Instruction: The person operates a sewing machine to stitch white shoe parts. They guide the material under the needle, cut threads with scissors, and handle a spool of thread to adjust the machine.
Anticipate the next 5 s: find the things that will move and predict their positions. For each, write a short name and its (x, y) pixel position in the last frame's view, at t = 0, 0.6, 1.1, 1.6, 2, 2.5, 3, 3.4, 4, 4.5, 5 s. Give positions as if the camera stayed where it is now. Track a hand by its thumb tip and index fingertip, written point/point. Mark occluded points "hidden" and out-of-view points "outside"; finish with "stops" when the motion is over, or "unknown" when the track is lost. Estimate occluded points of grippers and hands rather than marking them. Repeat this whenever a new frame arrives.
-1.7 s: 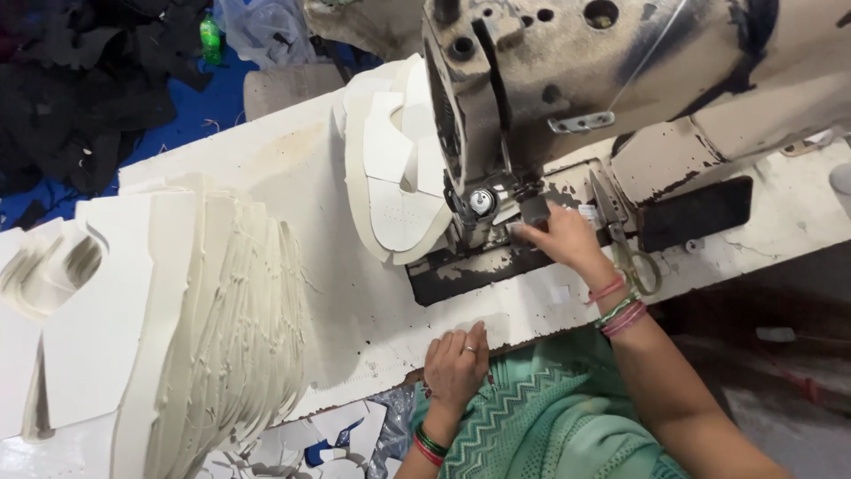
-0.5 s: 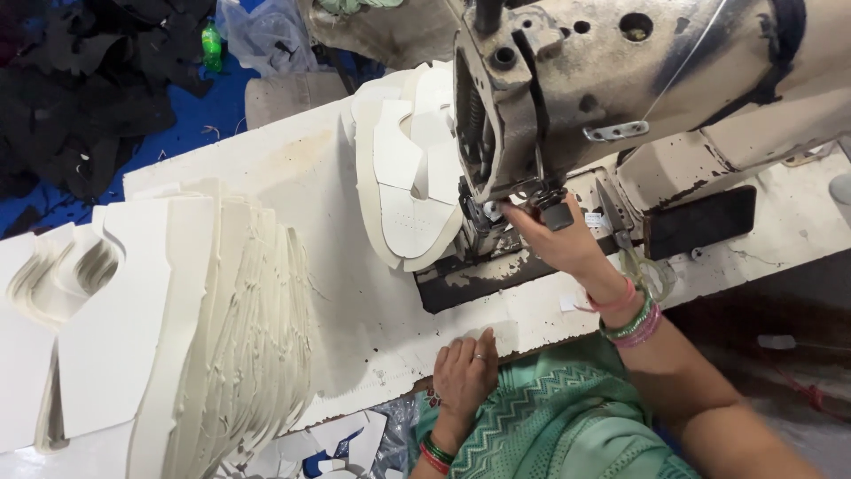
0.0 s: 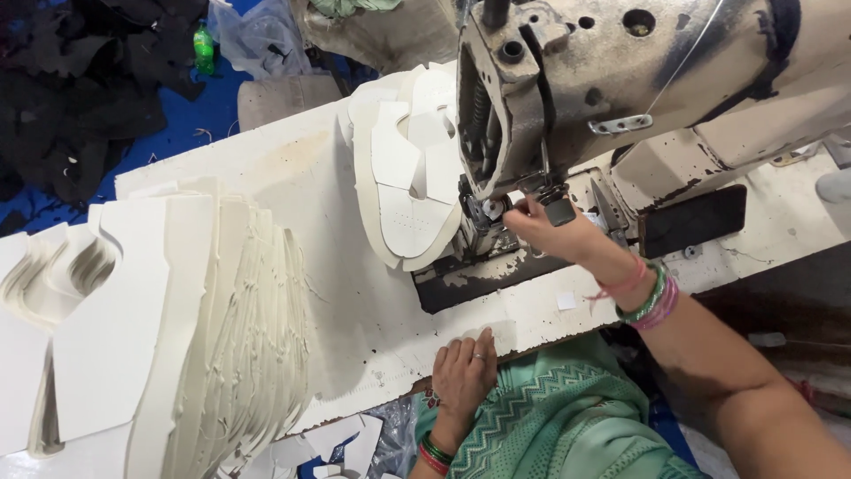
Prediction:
scissors with pale green-gold handles: (616, 236) (616, 236) (616, 236) (616, 236) (616, 236) (631, 237) (644, 303) (599, 350) (583, 323) (594, 292) (604, 282)
left hand: (488, 340)/(485, 328) (490, 338)/(486, 327) (487, 337)/(484, 326) (488, 340)/(486, 326) (489, 339)/(486, 327) (487, 331)/(486, 324) (569, 313)/(587, 274) (539, 361)/(553, 343) (526, 278)/(523, 266) (519, 264)/(527, 242) (493, 243)/(492, 224)
right hand: (515, 219)/(526, 228) (510, 220)/(506, 218) (496, 213)/(511, 216) (507, 210)/(512, 215) (511, 211)/(524, 206) (613, 276)/(633, 254) (630, 335)/(617, 309) (661, 297)/(647, 274) (551, 309)/(539, 290) (563, 288)/(551, 270) (529, 236)/(524, 196)

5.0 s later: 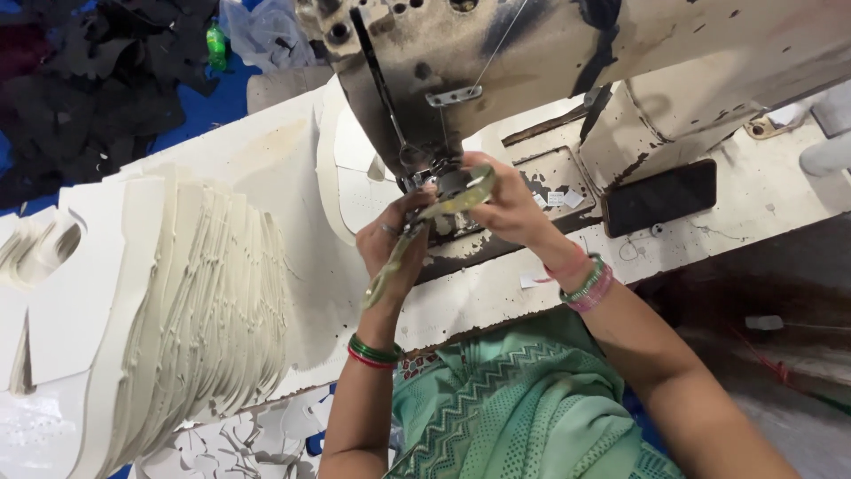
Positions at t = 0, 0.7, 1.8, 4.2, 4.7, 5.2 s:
scissors with pale green-gold handles: (420, 217) (440, 228) (499, 237) (488, 212) stops
small metal bobbin: hidden hidden (543, 199) (527, 185) stops
left hand: (429, 211)/(423, 191) (440, 218)/(439, 203) (503, 255)/(499, 253) unknown
right hand: (468, 204)/(463, 166) (448, 203)/(455, 176) (543, 207)/(550, 188) (704, 172)/(695, 164) (698, 66)/(694, 65) (705, 71)/(703, 79)

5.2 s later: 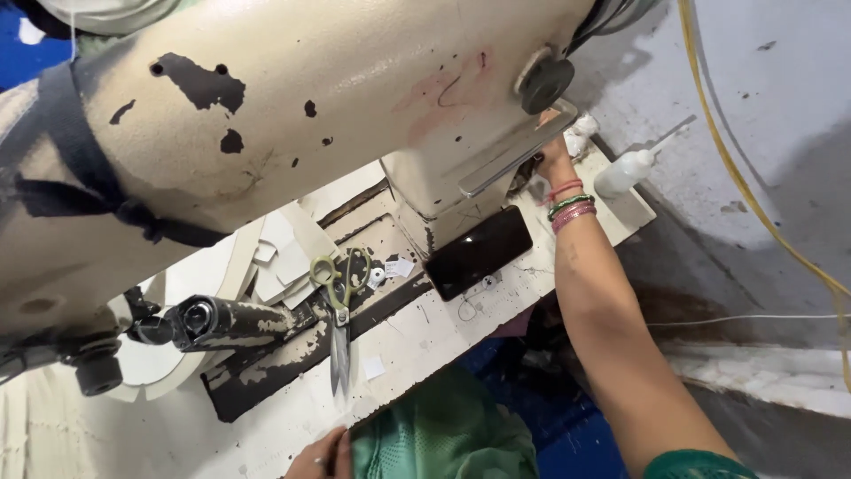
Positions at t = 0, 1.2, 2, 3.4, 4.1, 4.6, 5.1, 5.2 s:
right hand: (533, 119)/(533, 126) (551, 149)/(555, 136) (542, 158)/(545, 141) outside (347, 445)/(338, 447) (373, 447)/(364, 451) (424, 405)/(418, 401) (447, 393)/(442, 394)

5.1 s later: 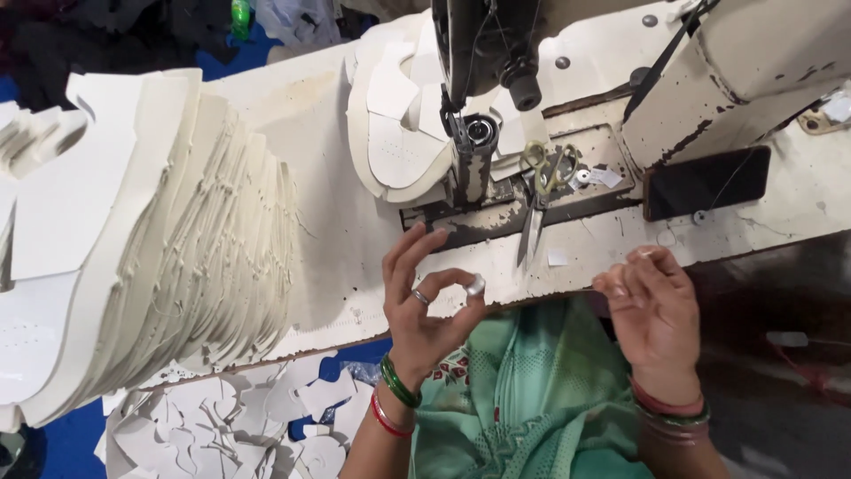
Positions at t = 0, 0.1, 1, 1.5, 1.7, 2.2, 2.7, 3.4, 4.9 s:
bobbin wound with white thread: (475, 285) (477, 284) (543, 289) (562, 312) (580, 310) (591, 300) (569, 310) (556, 294) (619, 276)
left hand: (471, 286)/(465, 277) (470, 290)/(465, 279) (536, 292)/(536, 277) (547, 317)/(556, 306) (552, 319)/(549, 308) (518, 302)/(521, 296) (534, 311)/(536, 312) (541, 305)/(542, 300) (552, 276)/(568, 276)
right hand: (644, 263)/(640, 259) (665, 263)/(661, 261) (618, 305)/(609, 286) (567, 315)/(557, 300) (586, 312)/(580, 302) (598, 309)/(598, 296) (578, 316)/(567, 296) (570, 300)/(556, 283) (628, 290)/(625, 271)

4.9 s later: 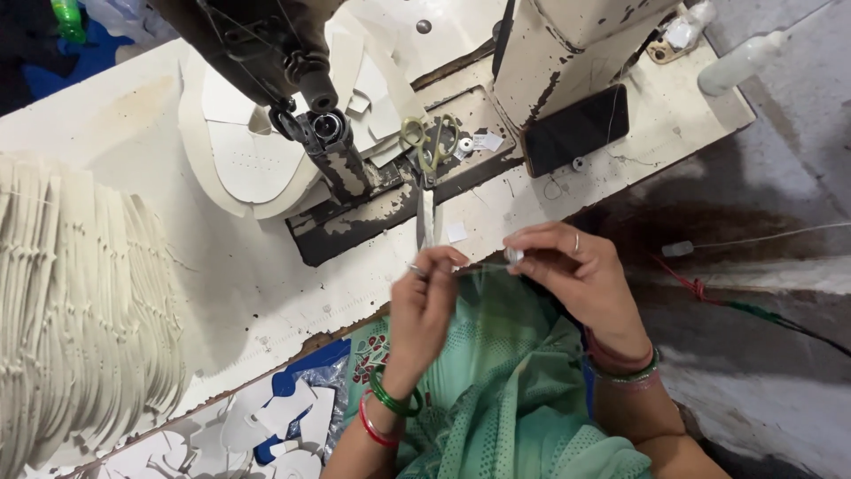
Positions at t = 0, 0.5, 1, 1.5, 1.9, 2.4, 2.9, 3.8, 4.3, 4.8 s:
scissors with pale green-gold handles: (427, 180) (427, 180) (427, 180) (427, 180) (431, 196) (357, 273) (450, 332) (465, 314) (468, 330) (420, 301)
bobbin wound with white thread: (513, 254) (657, 200) (636, 205) (565, 231) (554, 229) (561, 210) (539, 221) (549, 236) (566, 235) (499, 262)
left hand: (452, 266)/(468, 262) (345, 298)/(357, 296) (427, 236)/(439, 221) (438, 148)/(442, 144) (430, 156)/(447, 144) (329, 293)/(328, 291) (430, 354)/(422, 333) (439, 349)/(433, 335) (441, 366)/(440, 341) (466, 314)/(448, 304)
right hand: (524, 266)/(517, 248) (668, 206)/(667, 187) (643, 211)/(642, 192) (573, 236)/(564, 220) (565, 231)/(555, 214) (575, 211)/(565, 195) (564, 225)/(553, 209) (563, 247)/(561, 230) (579, 247)/(578, 230) (514, 267)/(511, 253)

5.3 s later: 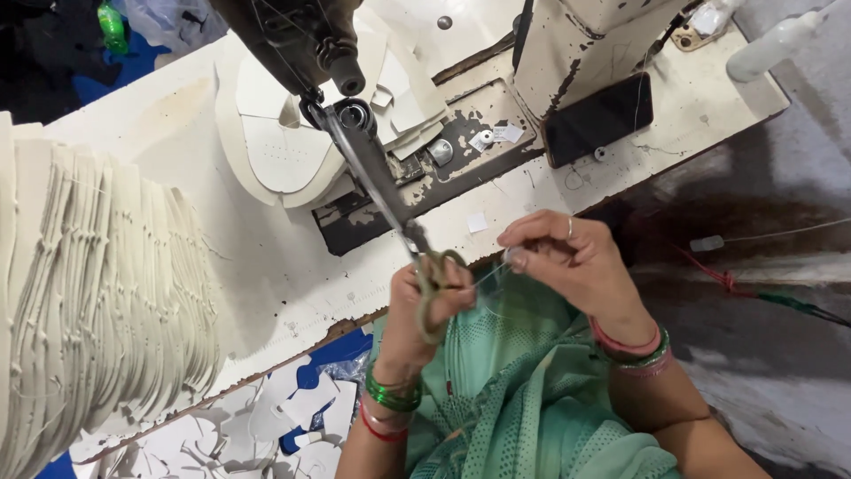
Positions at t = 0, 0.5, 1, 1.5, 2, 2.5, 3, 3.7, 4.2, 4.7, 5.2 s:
scissors with pale green-gold handles: (414, 237) (400, 267) (451, 304) (449, 301) (465, 296) (459, 301) (445, 270) (458, 180) (460, 140) stops
bobbin wound with white thread: (513, 254) (507, 235) (524, 219) (521, 229) (532, 222) (529, 235) (551, 213) (537, 224) (535, 225) hidden hidden
left hand: (471, 293)/(461, 288) (431, 296)/(417, 285) (425, 347)/(427, 312) (422, 340)/(425, 310) (445, 337)/(442, 314) (434, 341)/(438, 313) (440, 315)/(431, 294) (458, 221)/(440, 222) (500, 200)/(507, 176) (493, 283)/(503, 252) (415, 259)/(418, 220)
right hand: (517, 261)/(509, 245) (528, 227)/(507, 221) (546, 219)/(526, 202) (537, 228)/(520, 213) (548, 229)/(538, 209) (543, 242)/(533, 228) (565, 216)/(555, 192) (545, 220)/(538, 214) (546, 219)/(538, 217) (506, 243)/(496, 240) (507, 225)/(505, 193)

